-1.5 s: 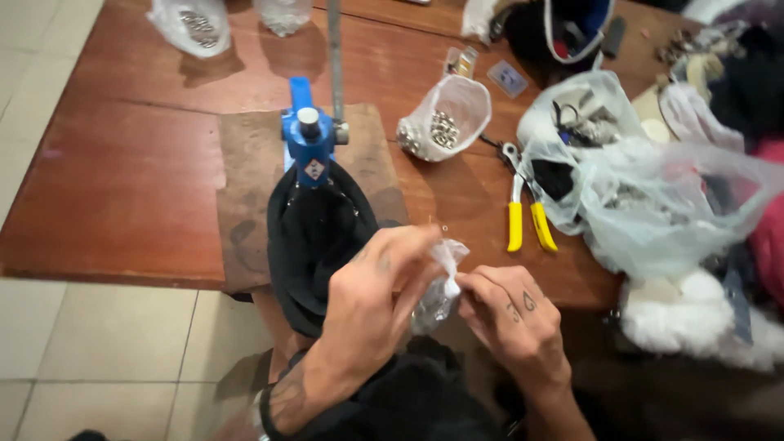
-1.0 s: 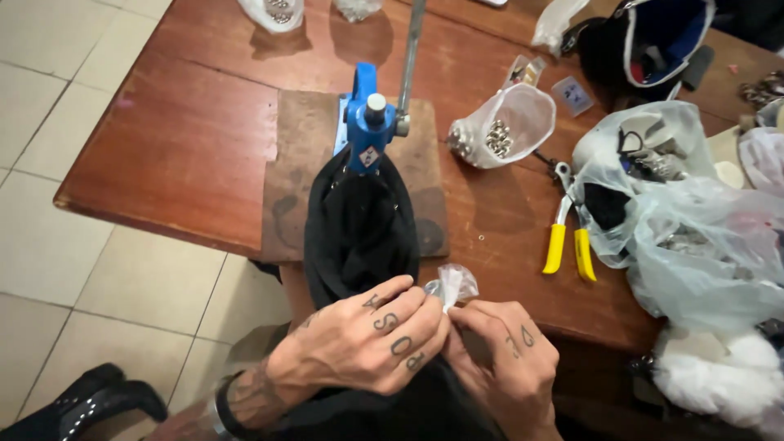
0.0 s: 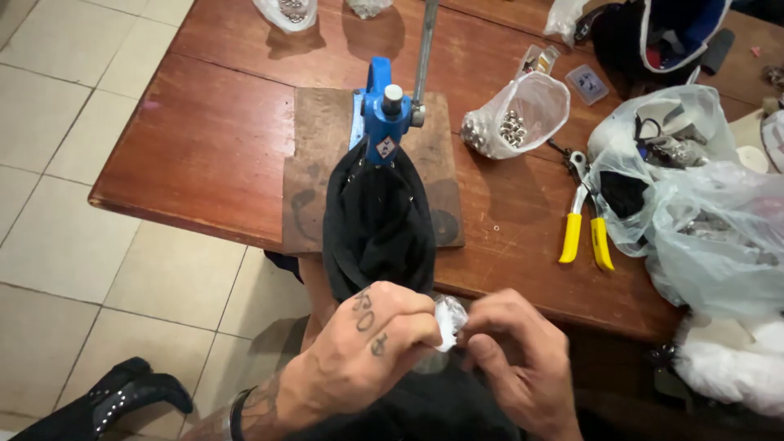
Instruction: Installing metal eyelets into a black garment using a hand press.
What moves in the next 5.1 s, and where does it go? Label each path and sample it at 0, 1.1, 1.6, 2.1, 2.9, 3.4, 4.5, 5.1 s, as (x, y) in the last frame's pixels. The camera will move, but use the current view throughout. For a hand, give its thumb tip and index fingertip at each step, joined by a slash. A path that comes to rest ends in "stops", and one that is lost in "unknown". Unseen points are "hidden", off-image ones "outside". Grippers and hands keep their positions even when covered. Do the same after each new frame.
small clear bag of washers: (445, 331) (416, 310) (415, 341) (574, 195) (566, 178) (557, 186) (568, 192) (554, 196)
left hand: (435, 344)/(433, 329) (397, 355)/(408, 332) (400, 338)/(399, 328) (587, 199)/(579, 187) (610, 104)/(600, 102) (613, 144)/(605, 140) (583, 174)/(569, 162) (589, 158)/(583, 154)
right hand: (462, 341)/(460, 330) (416, 337)/(430, 328) (438, 323)/(442, 315) (565, 230)/(593, 196) (596, 162)/(609, 165) (584, 170)/(613, 159) (626, 183)/(638, 173) (603, 185)/(600, 169)

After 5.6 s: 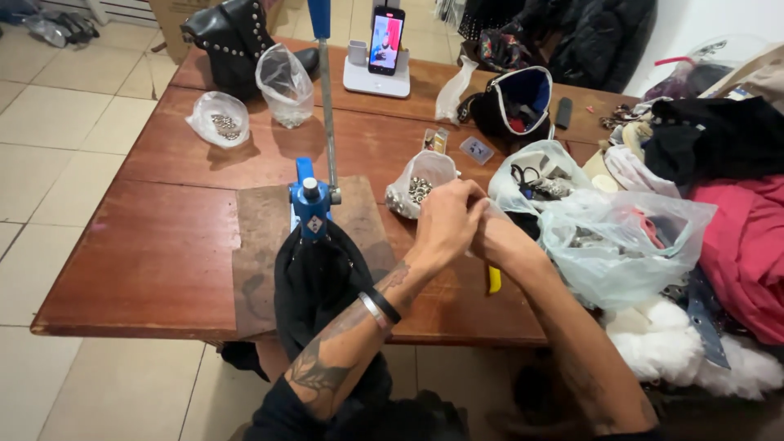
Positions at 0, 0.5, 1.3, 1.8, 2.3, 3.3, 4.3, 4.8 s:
black garment with eyelets: (316, 282) (316, 282) (316, 282) (308, 297) (308, 297) (320, 309) stops
small metal washer ring: hidden hidden (403, 244) hidden hidden (317, 229) (312, 229) (302, 226)
left hand: (487, 202)/(482, 198) (482, 234)/(482, 219) (273, 267)/(265, 250) (306, 241)/(299, 221) (304, 239)/(299, 219) (301, 241)/(296, 227) (290, 251)/(284, 232) (289, 248)/(293, 230)
right hand: (477, 236)/(475, 235) (478, 230)/(474, 229) (411, 250)/(408, 237) (337, 236)/(338, 224) (330, 234)/(331, 225) (328, 243)/(330, 234) (320, 245)/(323, 229) (317, 246)/(314, 226)

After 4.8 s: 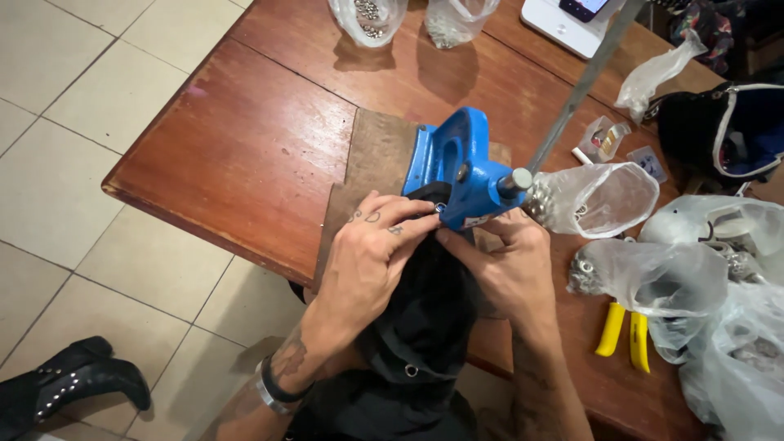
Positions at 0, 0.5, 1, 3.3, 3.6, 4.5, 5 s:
black garment with eyelets: (419, 312) (419, 298) (419, 298) (419, 298) (424, 301) (438, 255) (406, 333)
metal lever of the blue hand press: (588, 76) (590, 77) (620, 256) (562, 56) (547, 82) stops
left hand: (423, 238)/(438, 218) (355, 240)/(370, 206) (299, 236)/(302, 206) (470, 83)/(495, 107) (409, 212)/(401, 201) (394, 140)/(400, 151) (375, 268)/(386, 260)
right hand: (447, 238)/(454, 213) outside/(748, 34) outside/(746, 402) outside (459, 229)/(466, 213) (504, 162)/(495, 158) (466, 274)/(464, 261)

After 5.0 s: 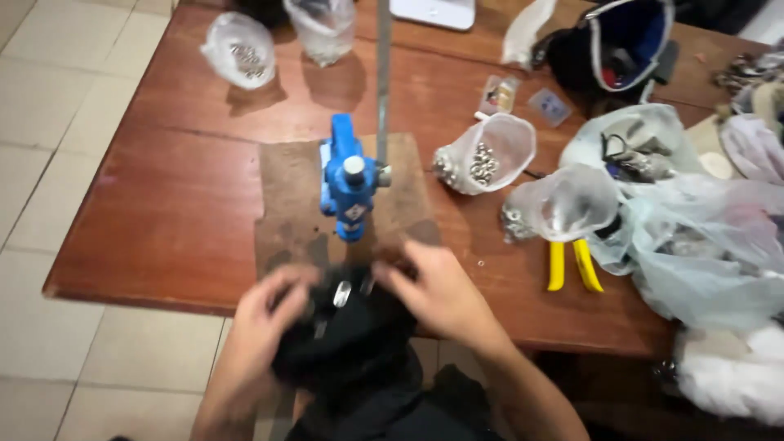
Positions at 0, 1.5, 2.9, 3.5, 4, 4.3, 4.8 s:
black garment with eyelets: (347, 343) (360, 377) (364, 349) (364, 320) (361, 286) (351, 262) (355, 269)
left hand: (305, 293)/(316, 282) (326, 419)/(312, 399) (327, 343)/(332, 305) (300, 272)/(304, 275) (282, 213)/(289, 213) (278, 173)/(285, 176) (284, 184)/(286, 185)
right hand: (381, 269)/(377, 258) (467, 169)/(475, 160) (411, 306)/(396, 281) (397, 239)/(389, 241) (383, 187)/(367, 187) (373, 156)/(356, 159) (383, 168)/(366, 158)

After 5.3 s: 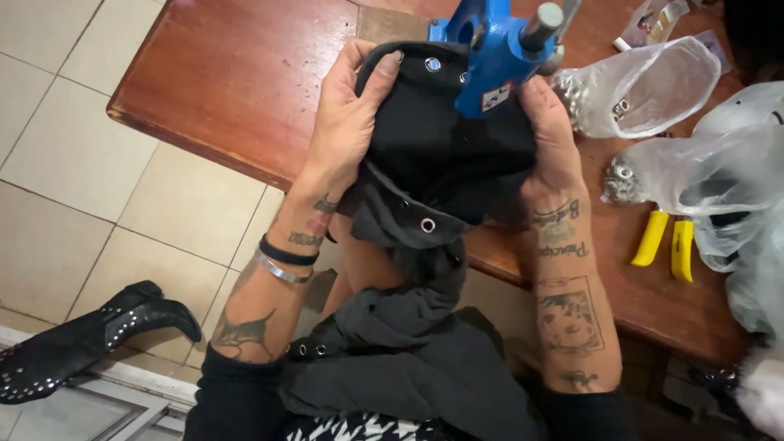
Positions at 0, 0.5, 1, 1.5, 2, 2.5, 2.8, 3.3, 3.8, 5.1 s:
black garment with eyelets: (435, 184) (435, 167) (450, 168) (457, 162) (445, 186) (441, 191) (419, 183) stops
left hand: (392, 58)/(392, 66) (394, 49)/(378, 50) (429, 146)/(432, 124) (423, 151)/(435, 135) (440, 132)/(441, 105) (446, 130)/(451, 107) (309, 163)/(295, 137) (178, 273)/(159, 266) unknown
right hand: (523, 78)/(495, 71) (512, 72)/(497, 66) (493, 99)/(508, 67) (488, 112)/(511, 72) (488, 130)/(497, 111) (473, 131)/(482, 111) (703, 113)/(726, 93) (631, 87)/(633, 87) (740, 152)/(734, 145) (487, 237)/(499, 227)

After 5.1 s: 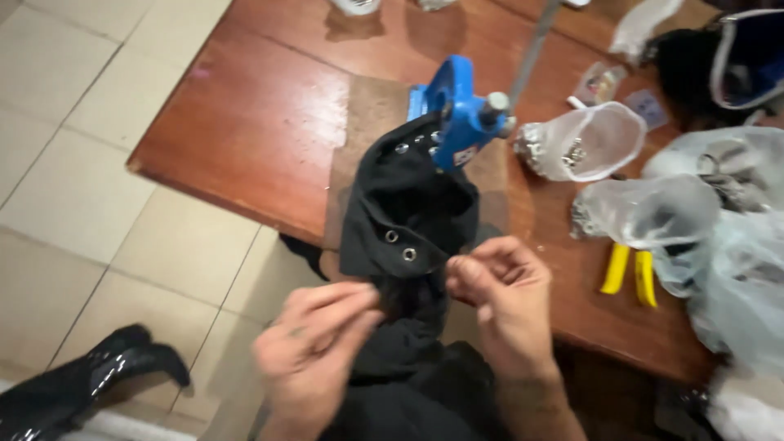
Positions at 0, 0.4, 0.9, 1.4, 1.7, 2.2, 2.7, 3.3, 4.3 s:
small silver eyelet ring: hidden (424, 295) (429, 323) (429, 307) (427, 309) (449, 269) (444, 177) (439, 173) (431, 179)
left hand: (365, 314)/(356, 295) (410, 306)/(408, 295) (416, 315)/(424, 325) (417, 310)/(422, 306) (413, 306)/(421, 314) (378, 289)/(396, 290) (364, 293)/(380, 289) (364, 293)/(379, 286) (285, 294)/(297, 277)
right hand: (471, 265)/(481, 256) (433, 310)/(439, 295) (426, 343)/(426, 308) (428, 315)/(436, 290) (419, 318)/(429, 291) (447, 279)/(457, 255) (447, 188)/(454, 167) (440, 186)/(445, 168) unknown

